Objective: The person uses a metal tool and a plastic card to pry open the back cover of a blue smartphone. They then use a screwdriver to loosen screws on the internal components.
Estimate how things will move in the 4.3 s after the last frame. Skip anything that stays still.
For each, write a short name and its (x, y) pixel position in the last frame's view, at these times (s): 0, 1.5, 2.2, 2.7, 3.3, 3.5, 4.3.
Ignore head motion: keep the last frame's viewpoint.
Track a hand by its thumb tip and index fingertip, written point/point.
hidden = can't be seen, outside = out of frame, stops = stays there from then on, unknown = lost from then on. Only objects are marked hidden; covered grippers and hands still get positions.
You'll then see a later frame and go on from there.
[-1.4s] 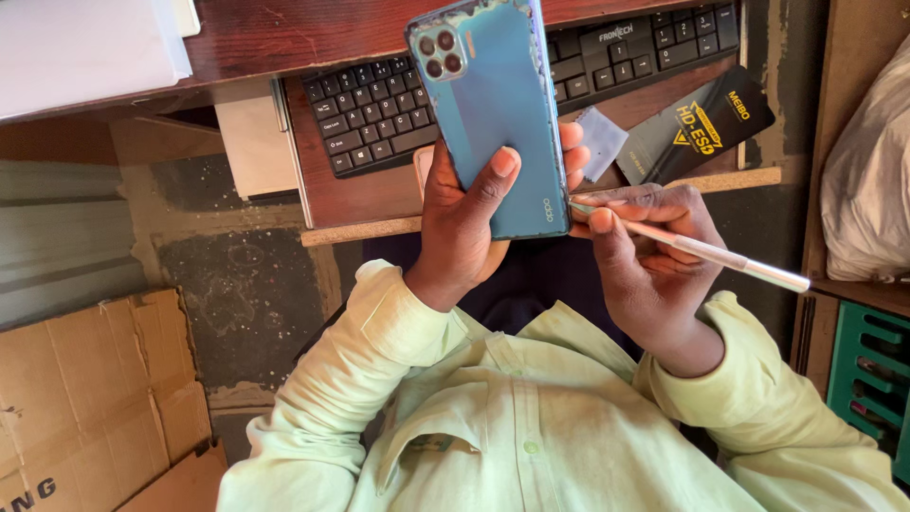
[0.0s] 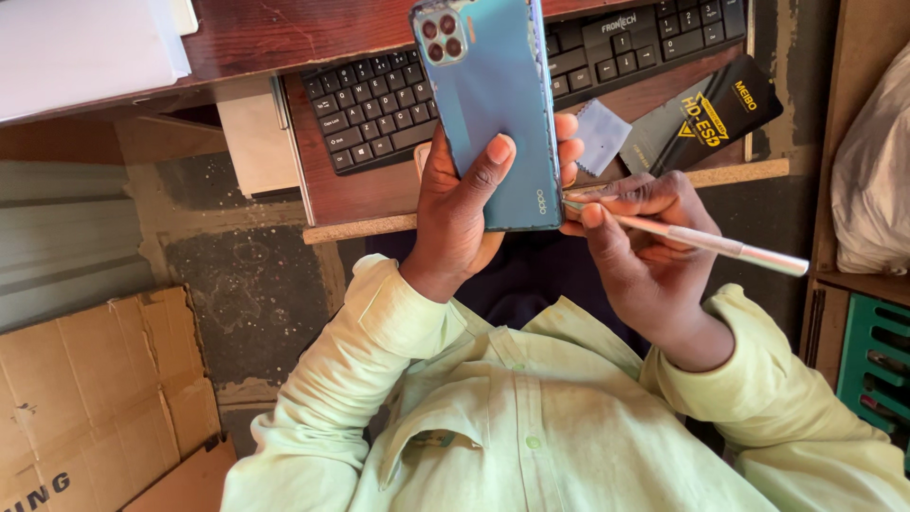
blue smartphone: (491, 111) (551, 187) (565, 219) (536, 245) (537, 257) stops
metal craft knife: (685, 236) (778, 292) (823, 264) (758, 256) (744, 262) (731, 274) (743, 192)
left hand: (501, 144)/(526, 121) (549, 239)/(585, 169) (555, 265)/(610, 217) (534, 269)/(598, 216) (539, 253)/(584, 178) (548, 256)/(590, 185) (544, 247)/(590, 182)
right hand: (593, 215)/(612, 208) (692, 243)/(752, 208) (708, 216)/(765, 182) (647, 204)/(685, 183) (645, 222)/(676, 200) (638, 225)/(682, 208) (653, 197)/(670, 187)

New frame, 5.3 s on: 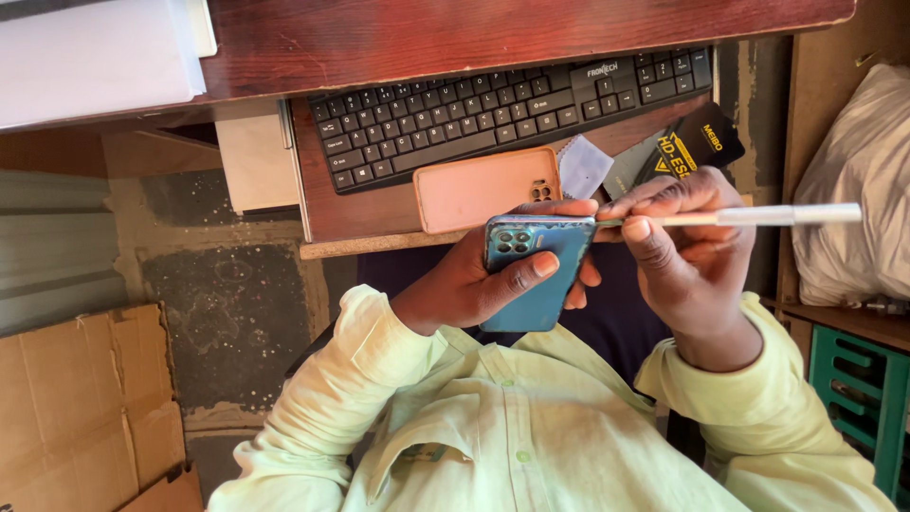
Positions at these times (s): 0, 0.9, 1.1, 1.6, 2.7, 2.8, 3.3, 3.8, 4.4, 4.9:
blue smartphone: (536, 272) (526, 309) (529, 338) (520, 375) (518, 380) (519, 380) (517, 377) (519, 371) stops
metal craft knife: (728, 218) (681, 222) (670, 240) (643, 290) (648, 333) (651, 331) (637, 330) (639, 347) (644, 382) (634, 360)
left hand: (549, 264)/(588, 208) (545, 298)/(537, 235) (545, 325)/(529, 263) (543, 359)/(515, 320) (549, 384)/(530, 335) (547, 383)/(531, 334) (541, 370)/(524, 328) (535, 357)/(529, 334) (529, 369)/(537, 337) (533, 341)/(530, 334)
right hand: (638, 224)/(654, 215) (614, 257)/(619, 245) (600, 287)/(604, 278) (578, 332)/(577, 319) (573, 351)/(577, 345) (580, 353)/(580, 346) (565, 336)/(558, 328) (555, 363)/(563, 338) (560, 364)/(569, 356) (554, 366)/(565, 345)

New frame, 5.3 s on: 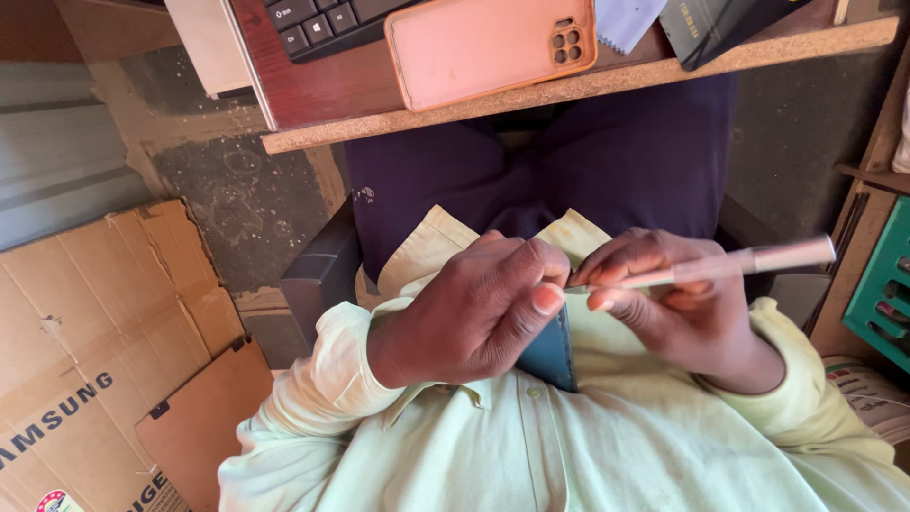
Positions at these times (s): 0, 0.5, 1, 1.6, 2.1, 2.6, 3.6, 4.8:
blue smartphone: (547, 336) (545, 334) (549, 334) (552, 334) (558, 336) (558, 337) (544, 360) (545, 357)
metal craft knife: (701, 269) (706, 299) (721, 288) (723, 292) (722, 279) (724, 320) (731, 138) hidden
black and yellow plastic card: (721, 18) (721, 18) (721, 18) (721, 18) (721, 18) (721, 18) (721, 18) outside
left hand: (562, 301)/(561, 284) (555, 324)/(565, 278) (581, 348)/(576, 280) (584, 348)/(577, 284) (592, 345)/(577, 287) (589, 346)/(574, 286) (582, 353)/(553, 289) (579, 339)/(544, 278)
right hand: (594, 304)/(598, 287) (587, 299)/(607, 276) (614, 312)/(622, 292) (610, 314)/(622, 287) (620, 312)/(624, 283) (605, 325)/(622, 301) (660, 170)/(647, 166) outside

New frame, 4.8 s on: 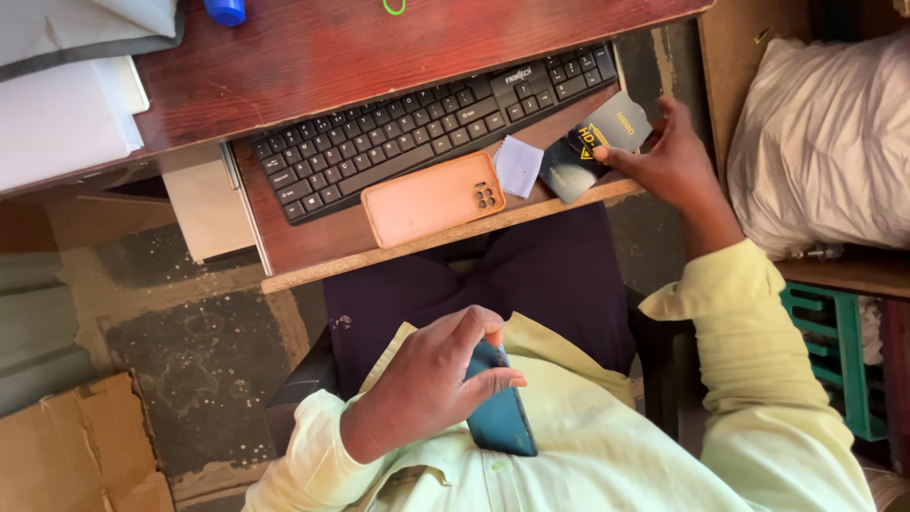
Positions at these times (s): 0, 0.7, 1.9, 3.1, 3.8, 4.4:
blue smartphone: (498, 400) (497, 393) (491, 386) (498, 388) (493, 375) (495, 380)
black and yellow plastic card: (594, 145) (647, 131) (584, 244) (591, 268) (627, 259) (638, 271)
left hand: (522, 382)/(489, 336) (515, 381)/(485, 334) (520, 375)/(490, 327) (531, 387)/(501, 331) (514, 358)/(505, 328) (521, 367)/(511, 347)
right hand: (605, 155)/(663, 105) (701, 135)/(748, 113) (547, 330)/(551, 337) (526, 351)/(523, 340) (542, 343)/(551, 319) (548, 352)/(550, 335)

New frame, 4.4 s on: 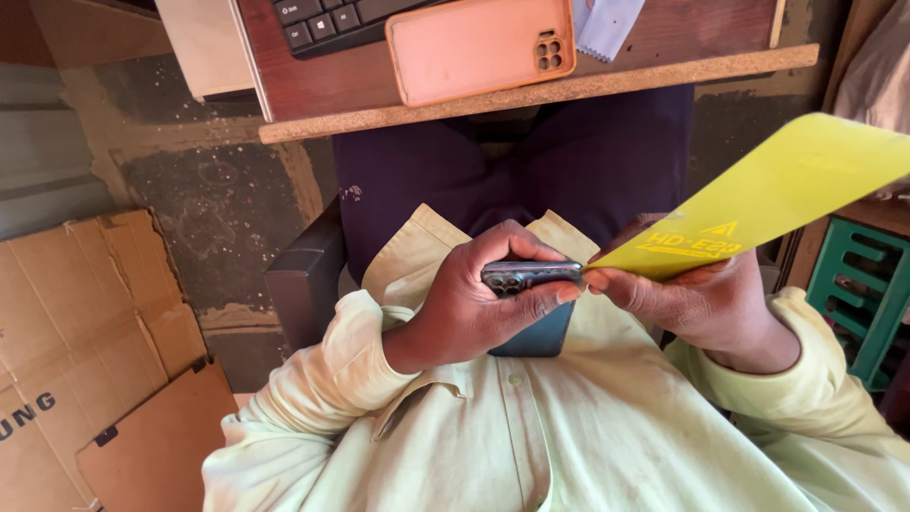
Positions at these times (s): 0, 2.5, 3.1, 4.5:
blue smartphone: (530, 306) (399, 263) (440, 268) (418, 253)
black and yellow plastic card: (761, 196) outside outside outside
clear plastic bottle: hidden outside (578, 241) outside
left hand: (564, 295)/(555, 270) (334, 197)/(409, 184) (389, 199)/(487, 212) (340, 164)/(453, 190)

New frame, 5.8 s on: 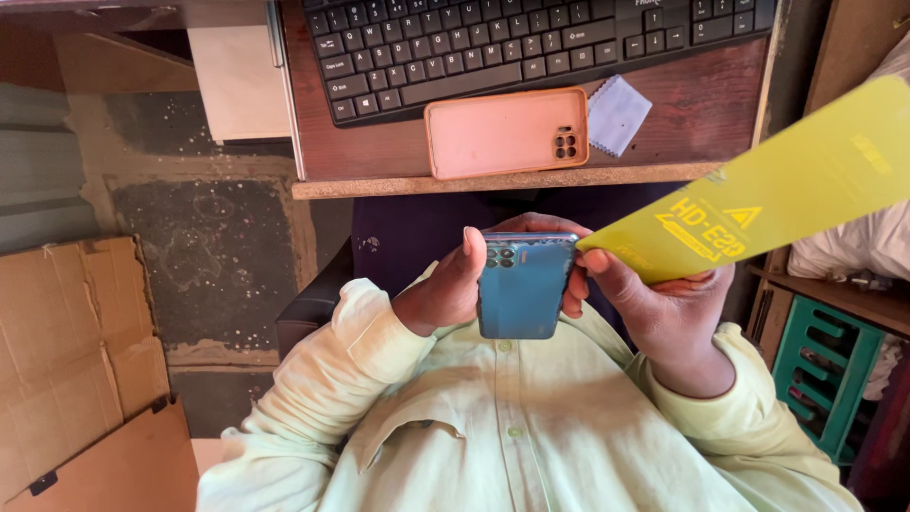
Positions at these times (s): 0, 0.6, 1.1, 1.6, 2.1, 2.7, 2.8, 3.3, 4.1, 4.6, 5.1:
blue smartphone: (523, 284) (523, 286) (523, 284) (525, 296) (519, 337) (520, 333) (519, 336) (517, 339) (522, 333) stops
black and yellow plastic card: (761, 188) (765, 176) (765, 189) (737, 169) (646, 211) (679, 232) (673, 240) (665, 252) (676, 245) (679, 237) (677, 275)
left hand: (463, 232)/(577, 243) (463, 236)/(578, 241) (462, 234)/(579, 238) (476, 241)/(568, 271) (474, 261)/(557, 280) (528, 293)/(559, 287) (525, 293)/(556, 287) (528, 295)/(555, 292) (532, 296)/(556, 287) stops
right hand: (598, 256)/(598, 246) (600, 254)/(611, 238) (600, 255)/(603, 238) (595, 269)/(610, 249) (578, 306)/(573, 282) (582, 303)/(585, 286) (580, 306)/(582, 288) (571, 314)/(574, 305) (584, 312)/(579, 292) (584, 317)/(577, 296) (575, 326)/(576, 310)

